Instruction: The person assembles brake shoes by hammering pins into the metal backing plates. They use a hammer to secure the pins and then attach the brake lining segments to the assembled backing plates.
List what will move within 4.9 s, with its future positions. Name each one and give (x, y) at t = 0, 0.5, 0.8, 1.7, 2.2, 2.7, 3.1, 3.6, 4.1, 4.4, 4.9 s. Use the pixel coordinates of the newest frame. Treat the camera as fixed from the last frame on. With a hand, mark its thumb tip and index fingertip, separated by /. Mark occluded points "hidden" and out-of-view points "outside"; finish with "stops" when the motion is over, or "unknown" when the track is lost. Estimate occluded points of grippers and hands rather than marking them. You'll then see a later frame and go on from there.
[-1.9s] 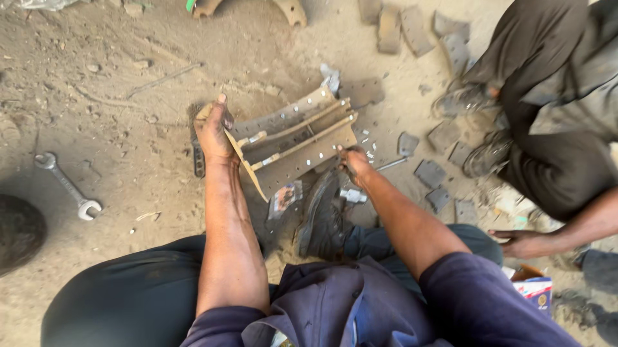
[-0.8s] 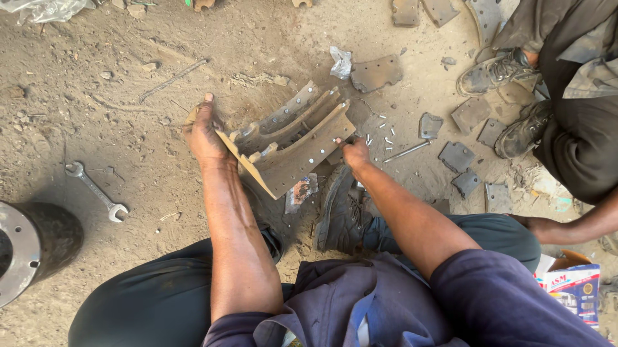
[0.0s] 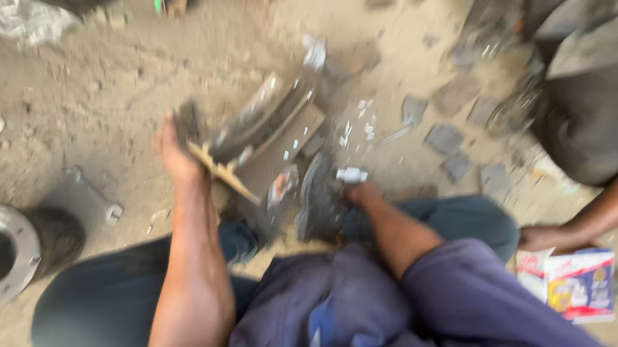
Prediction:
steel hammer with wooden handle: (351, 183) (366, 157) (371, 116) (393, 22) (316, 152) outside (332, 147) (394, 172) stops
left hand: (166, 121)/(172, 122) (167, 114)/(176, 106) (162, 103)/(174, 113) (167, 96)/(176, 111) (177, 94)/(186, 108) (170, 93)/(180, 109) (167, 97)/(178, 107) (173, 100)/(183, 129) (177, 106)/(186, 132) (168, 118)/(178, 116) (159, 124)/(169, 122)
right hand: (344, 186)/(356, 184) (363, 155)/(380, 156) (380, 107)/(387, 103) (395, 68)/(382, 86) (327, 149)/(332, 157) (478, 1)/(436, 16) (337, 159)/(342, 176) (346, 175)/(351, 159) (298, 154)/(296, 147) (298, 163)/(298, 145) (309, 154)/(309, 154)

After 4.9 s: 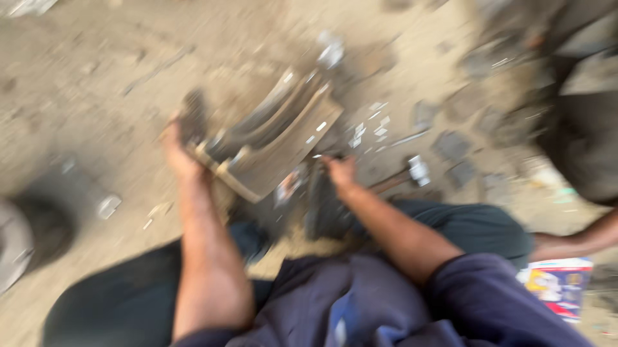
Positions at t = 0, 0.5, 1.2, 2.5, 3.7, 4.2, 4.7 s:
curved metal brake shoe with green-edged lining: (268, 138) (267, 140) (268, 136) (273, 139) (291, 126) (283, 131) (282, 126)
left hand: (169, 115)/(180, 113) (164, 122)/(177, 142) (168, 122)/(179, 141) (185, 128)/(188, 138) (235, 179)/(241, 167) (227, 189)/(232, 177) (232, 181)/(237, 175)
right hand: (317, 153)/(318, 153) (306, 156)/(305, 157) (303, 158)/(300, 152) (300, 146)/(293, 151) (314, 129)/(311, 126) (309, 130)/(307, 126) (357, 174)/(365, 168)

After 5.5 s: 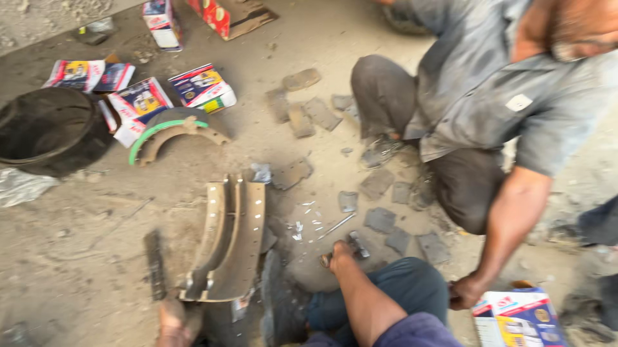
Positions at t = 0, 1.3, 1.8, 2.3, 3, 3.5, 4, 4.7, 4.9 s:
curved metal brake shoe with green-edged lining: (227, 241) (232, 230) (232, 227) (234, 227) (233, 229) (237, 233) (237, 234) (248, 279) (246, 267)
steel hammer with wooden handle: (348, 251) (337, 113) (279, 220) (319, 230) (370, 241) (366, 256) stops
left hand: (181, 280)/(197, 270) (193, 266)/(204, 264) (198, 266)/(209, 267) (200, 269)/(209, 272) (200, 274)/(208, 273) (195, 289)/(195, 282) (175, 283)/(188, 276) (168, 286)/(184, 282) (161, 280)/(176, 279)
right hand: (332, 227)/(330, 234) (314, 124)/(305, 126) (286, 239)/(289, 248) (327, 109)/(318, 113) (337, 247)/(337, 253) (276, 183)/(270, 189) (286, 180)/(288, 183) (302, 227)/(300, 227) (280, 222)/(291, 222)

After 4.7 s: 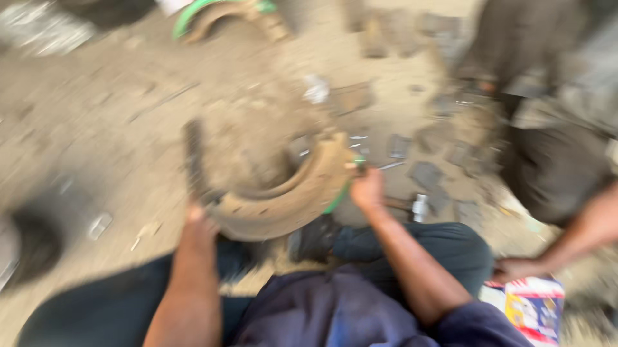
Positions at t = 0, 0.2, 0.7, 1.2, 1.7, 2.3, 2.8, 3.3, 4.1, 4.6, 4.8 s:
curved metal brake shoe with green-edged lining: (285, 198) (286, 186) (271, 165) (279, 157) stops
small silver rivet pin: hidden hidden hidden hidden hidden (329, 137) (311, 127) stops
left hand: (208, 182)/(222, 182) (202, 175)/(214, 176) (219, 158)/(203, 153) (300, 150)/(277, 154) (304, 147)/(283, 152) (304, 147)/(297, 128) (308, 138)/(296, 129) stops
right hand: (351, 163)/(348, 162) (332, 152)/(342, 154) (297, 155)/(313, 156) (355, 179)/(360, 181) (344, 170)/(341, 169) (328, 142)/(328, 138) (313, 131)/(315, 125) (312, 136)/(314, 127) (313, 131)/(318, 126) stops

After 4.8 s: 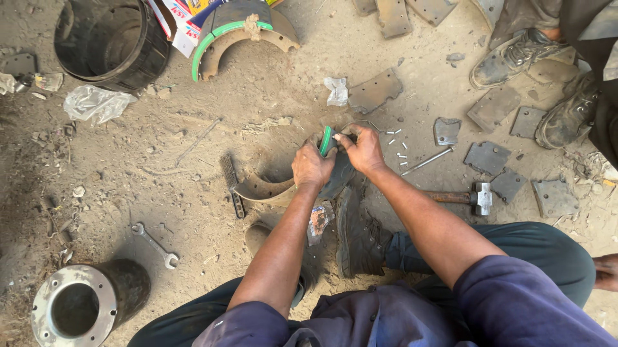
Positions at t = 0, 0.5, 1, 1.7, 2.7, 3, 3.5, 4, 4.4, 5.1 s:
steel hammer with wooden handle: (461, 198) (463, 198) (454, 196) (378, 163) (368, 168) (369, 166) (364, 169) (354, 155) (353, 145) (343, 148)
left hand: (336, 152)/(322, 139) (339, 156)/(316, 145) (340, 152)/(324, 139) (337, 165)/(322, 134) (334, 161)/(319, 131) (334, 160)/(318, 132) (332, 159)/(316, 127) (332, 157)/(314, 128) (330, 155)/(311, 126) (328, 160)/(311, 132)
right hand: (337, 136)/(338, 136) (422, 173)/(429, 188) (446, 179)/(444, 185) (380, 156)/(380, 156) (362, 158)/(365, 158) (363, 159)/(366, 156) (364, 156)/(366, 156) (352, 150)/(355, 155) (348, 145)/(354, 145) (342, 142)/(346, 144)

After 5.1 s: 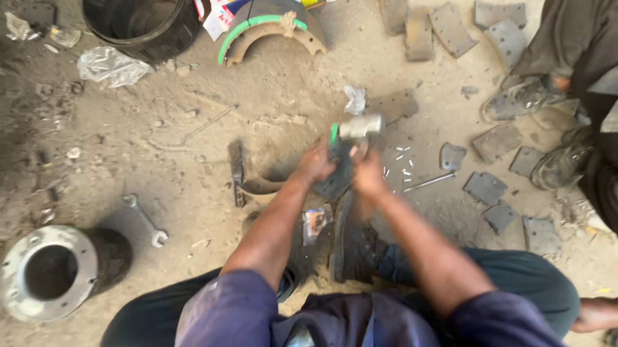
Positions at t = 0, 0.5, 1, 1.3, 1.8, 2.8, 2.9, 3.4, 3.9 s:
curved metal brake shoe with green-edged lining: (309, 173) (313, 170) (305, 177) (285, 187) (272, 199) (309, 202) (308, 203) (309, 196) (312, 197)
steel hammer with wooden handle: (362, 152) (373, 157) (409, 222) (407, 211) (409, 217) (331, 224) (332, 228) (326, 229) (330, 225)
small silver rivet pin: hidden (340, 135) (334, 142) (248, 168) (222, 193) (288, 190) stops
left hand: (339, 163)/(327, 134) (340, 160)/(325, 130) (335, 156)/(317, 152) (261, 176)/(258, 166) (231, 192)/(231, 189) (276, 173)/(290, 169) stops
right hand: (357, 148)/(360, 150) (362, 154)/(361, 159) (404, 210)/(401, 224) (400, 202)/(398, 208) (405, 206)/(401, 213) (326, 217)/(328, 222) (324, 217)/(325, 226) (319, 217)/(321, 224) (319, 217)/(320, 222)

